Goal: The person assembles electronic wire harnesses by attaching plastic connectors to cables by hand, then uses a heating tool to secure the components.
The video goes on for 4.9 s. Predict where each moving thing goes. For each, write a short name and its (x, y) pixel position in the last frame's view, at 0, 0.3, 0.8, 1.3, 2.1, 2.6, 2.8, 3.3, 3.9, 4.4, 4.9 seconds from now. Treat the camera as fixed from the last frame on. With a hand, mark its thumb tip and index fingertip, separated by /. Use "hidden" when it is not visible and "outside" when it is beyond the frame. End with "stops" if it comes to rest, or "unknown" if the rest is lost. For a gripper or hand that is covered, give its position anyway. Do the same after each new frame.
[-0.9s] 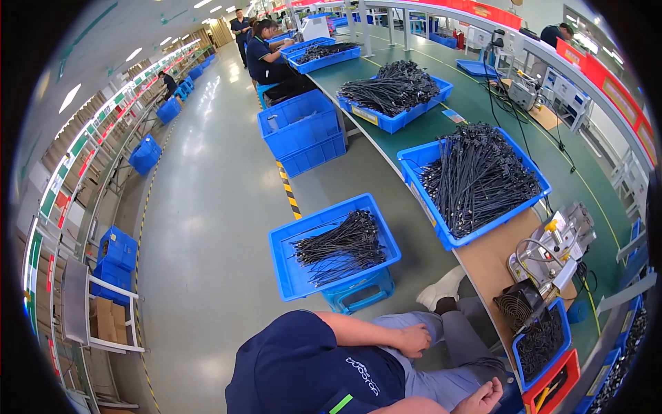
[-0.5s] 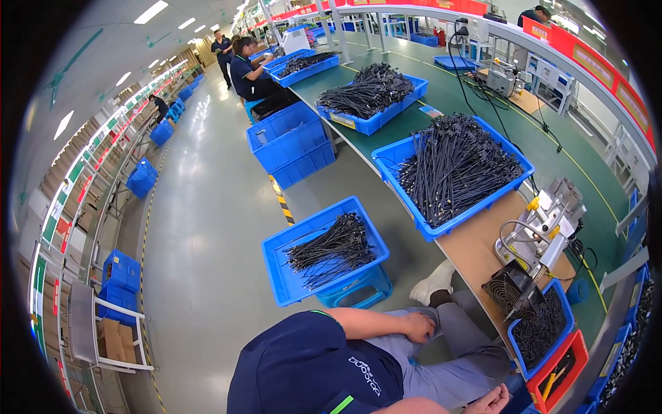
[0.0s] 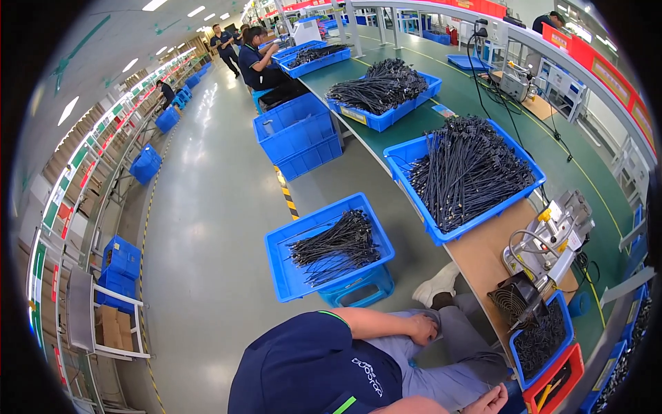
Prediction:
short piece of solder wire: hidden (480, 381) (462, 369) (463, 373) (491, 341) (493, 341) (492, 341) (492, 339) (494, 339) (511, 363) (525, 384)
left hand: (421, 346)/(426, 341) (430, 346)/(432, 344) (456, 365)/(455, 363) (453, 343)/(451, 341) (423, 341)/(422, 340) (424, 340)/(423, 338) (423, 340)/(423, 338) (423, 340)/(422, 338) (425, 341)/(424, 338) (423, 340)/(423, 337) (420, 336)/(420, 332)
right hand: (493, 389)/(500, 386) (485, 380)/(491, 371) (466, 367)/(472, 358) (463, 375)/(460, 375) (487, 350)/(489, 346) (491, 350)/(491, 346) (489, 350)/(490, 346) (490, 350)/(490, 344) (493, 349)/(493, 344) (538, 411)/(549, 410) outside

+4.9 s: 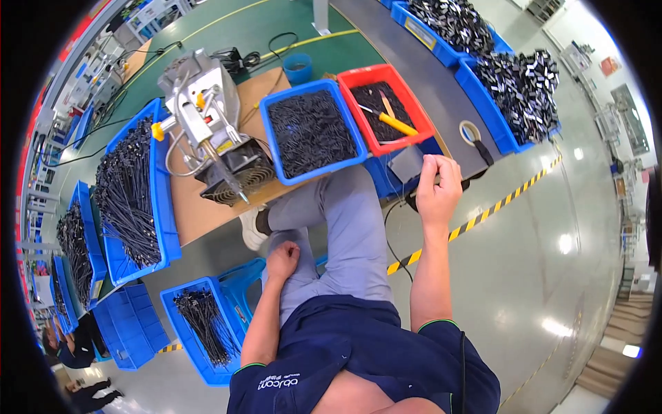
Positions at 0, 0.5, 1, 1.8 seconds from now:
short piece of solder wire: (351, 158) (390, 138) (390, 138) hidden
left hand: (294, 250)/(292, 248) (282, 244)/(279, 244) (281, 263)/(279, 263) (287, 266)/(285, 267)
right hand: (423, 161)/(425, 160) (363, 212)/(359, 210) (306, 158)/(312, 141) (356, 154)/(360, 141)

